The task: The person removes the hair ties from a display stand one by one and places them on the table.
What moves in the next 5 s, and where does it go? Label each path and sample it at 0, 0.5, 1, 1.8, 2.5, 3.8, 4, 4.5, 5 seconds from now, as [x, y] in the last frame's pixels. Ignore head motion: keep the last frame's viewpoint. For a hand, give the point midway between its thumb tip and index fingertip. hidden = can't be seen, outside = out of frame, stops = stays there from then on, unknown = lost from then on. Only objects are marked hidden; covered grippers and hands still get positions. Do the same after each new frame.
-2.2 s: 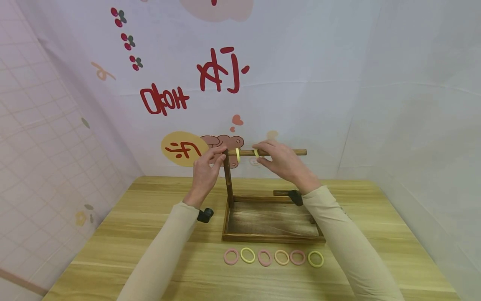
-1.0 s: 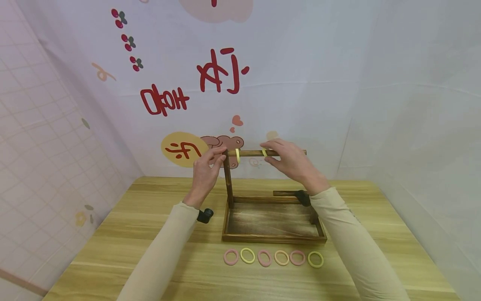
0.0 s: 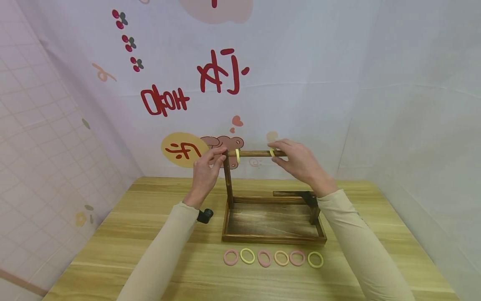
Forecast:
yellow hair tie: [272, 153] [276, 153] [280, 153] [285, 153] [289, 153] [298, 152] [301, 152] [306, 151] [313, 153]
right hand: [271, 153] [275, 153] [280, 153] [285, 152] [288, 153] [298, 152] [300, 152] [305, 151] [312, 153]

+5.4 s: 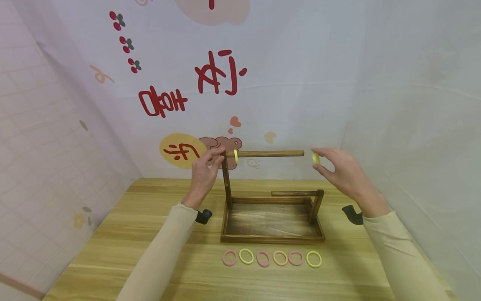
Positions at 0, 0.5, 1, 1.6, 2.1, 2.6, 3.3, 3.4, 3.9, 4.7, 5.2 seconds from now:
yellow hair tie: [316, 159] [324, 170] [330, 182] [336, 192] [340, 204] [337, 221] [332, 242] [332, 244] [330, 250] [330, 256] [329, 258]
right hand: [315, 159] [324, 172] [331, 183] [333, 192] [334, 205] [332, 222] [331, 245] [330, 246] [327, 252] [328, 256] [317, 236]

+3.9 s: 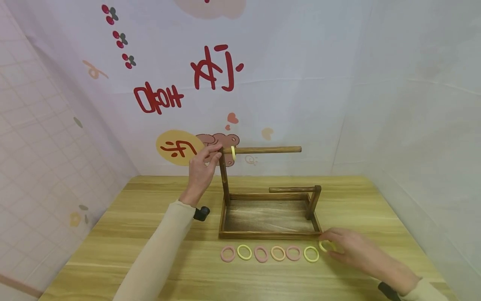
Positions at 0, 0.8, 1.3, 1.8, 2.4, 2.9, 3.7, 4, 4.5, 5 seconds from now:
right hand: [325, 248] [325, 252] [315, 233] [295, 210] [269, 188] [251, 168] [237, 155] [233, 154] [231, 156] [229, 155]

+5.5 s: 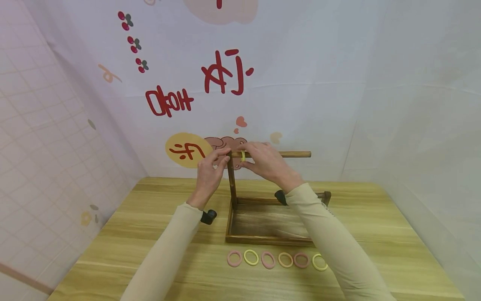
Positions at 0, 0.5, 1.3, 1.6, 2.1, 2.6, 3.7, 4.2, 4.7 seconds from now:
yellow hair tie: [243, 156] [245, 155] [246, 154] [245, 154] [246, 154] [249, 154] [255, 154] [259, 155] [263, 155]
right hand: [239, 158] [240, 157] [240, 152] [243, 154] [244, 157] [247, 156] [255, 156] [258, 156] [262, 155]

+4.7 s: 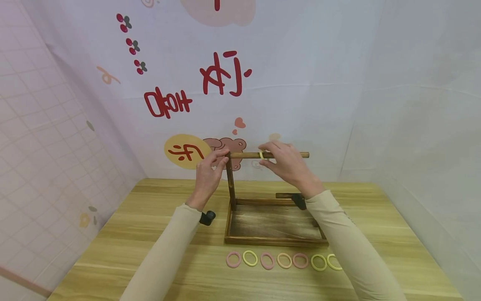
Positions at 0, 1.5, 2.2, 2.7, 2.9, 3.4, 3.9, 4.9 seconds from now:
yellow hair tie: [262, 156] [272, 155] [277, 155] [280, 155] [281, 155] [285, 155] [289, 155] [294, 155]
right hand: [260, 156] [270, 156] [276, 156] [279, 156] [280, 156] [284, 156] [288, 156] [294, 155]

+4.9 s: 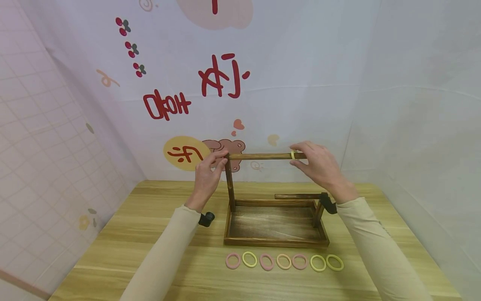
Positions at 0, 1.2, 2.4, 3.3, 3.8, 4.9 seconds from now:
yellow hair tie: [292, 156] [300, 155] [315, 157] [334, 178] [343, 196] [349, 240]
right hand: [292, 156] [299, 156] [314, 159] [333, 181] [342, 198] [345, 243]

